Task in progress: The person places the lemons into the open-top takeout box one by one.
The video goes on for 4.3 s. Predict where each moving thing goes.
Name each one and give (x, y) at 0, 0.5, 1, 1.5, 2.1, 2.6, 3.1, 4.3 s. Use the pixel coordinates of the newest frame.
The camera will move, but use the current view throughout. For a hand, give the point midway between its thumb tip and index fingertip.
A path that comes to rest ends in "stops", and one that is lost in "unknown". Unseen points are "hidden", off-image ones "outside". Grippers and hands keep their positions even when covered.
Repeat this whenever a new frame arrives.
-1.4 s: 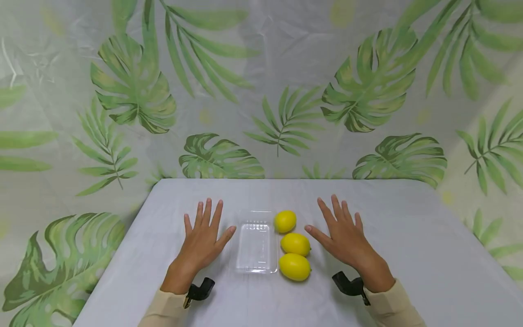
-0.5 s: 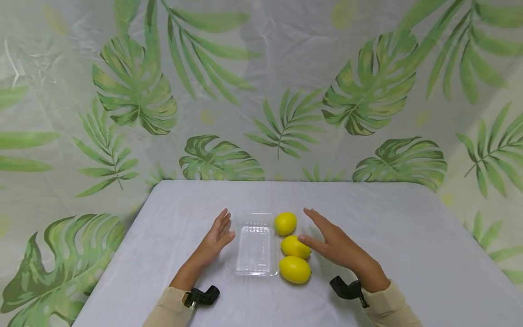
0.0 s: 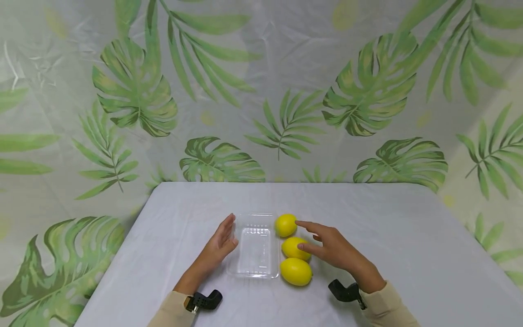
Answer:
yellow lemon: (296, 249) (296, 249) (296, 248) (295, 248) (297, 246) (298, 241) (297, 237) (267, 246)
right hand: (300, 233) (297, 241) (296, 245) (295, 245) (296, 242) (299, 237) (297, 233) (269, 243)

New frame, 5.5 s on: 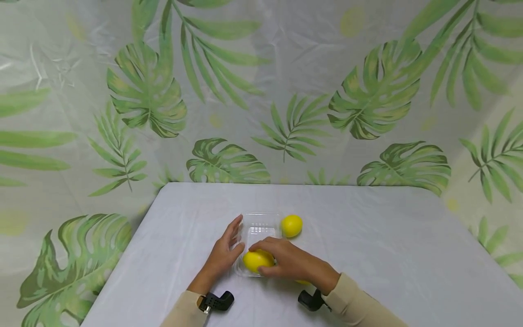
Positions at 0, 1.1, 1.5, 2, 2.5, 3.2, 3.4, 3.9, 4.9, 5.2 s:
right hand: (258, 258) (255, 261) (256, 260) (257, 259) (264, 254) (282, 250) (284, 250) (294, 251) (302, 258) (301, 262)

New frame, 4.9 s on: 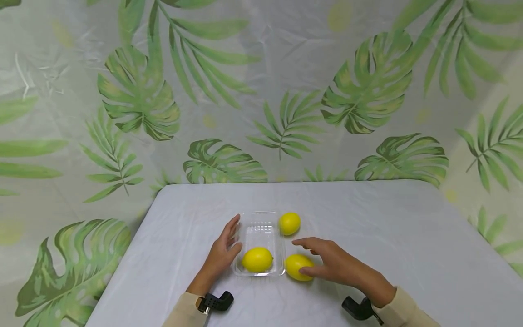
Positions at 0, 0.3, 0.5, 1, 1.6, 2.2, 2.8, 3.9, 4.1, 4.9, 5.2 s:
yellow lemon: (299, 267) (299, 267) (299, 267) (300, 265) (298, 265) (299, 266) (296, 265) (303, 245) (300, 240) (289, 235) (283, 233)
right hand: (299, 256) (298, 260) (297, 263) (297, 266) (295, 266) (295, 268) (294, 266) (301, 246) (300, 243) (289, 236) (285, 233)

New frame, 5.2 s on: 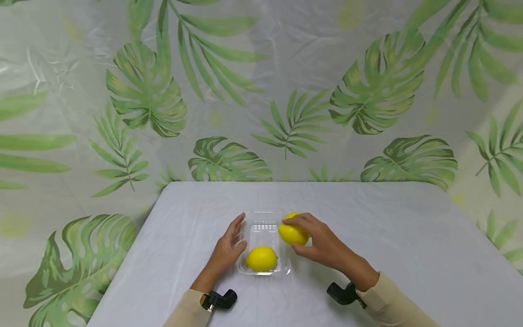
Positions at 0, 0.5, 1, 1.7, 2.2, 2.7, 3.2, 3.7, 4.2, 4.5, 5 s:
yellow lemon: (293, 233) (283, 232) (271, 231) (261, 232) (260, 236) stops
right hand: (291, 233) (281, 232) (269, 231) (259, 230) (258, 233) (257, 234) (257, 233) (256, 234) (257, 233) (258, 232) (264, 230)

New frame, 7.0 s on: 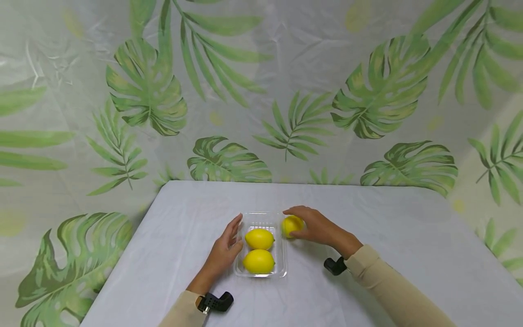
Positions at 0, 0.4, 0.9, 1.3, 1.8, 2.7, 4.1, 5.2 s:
yellow lemon: (293, 226) (292, 227) (292, 228) (292, 228) (292, 228) (300, 220) (281, 216) (267, 222)
right hand: (290, 223) (290, 224) (289, 225) (288, 226) (289, 226) (300, 217) (281, 213) (268, 220)

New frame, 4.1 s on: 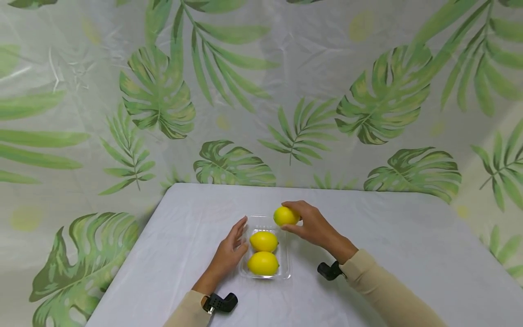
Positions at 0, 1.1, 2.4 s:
yellow lemon: (286, 217) (272, 223) (274, 227)
right hand: (285, 216) (272, 222) (278, 227)

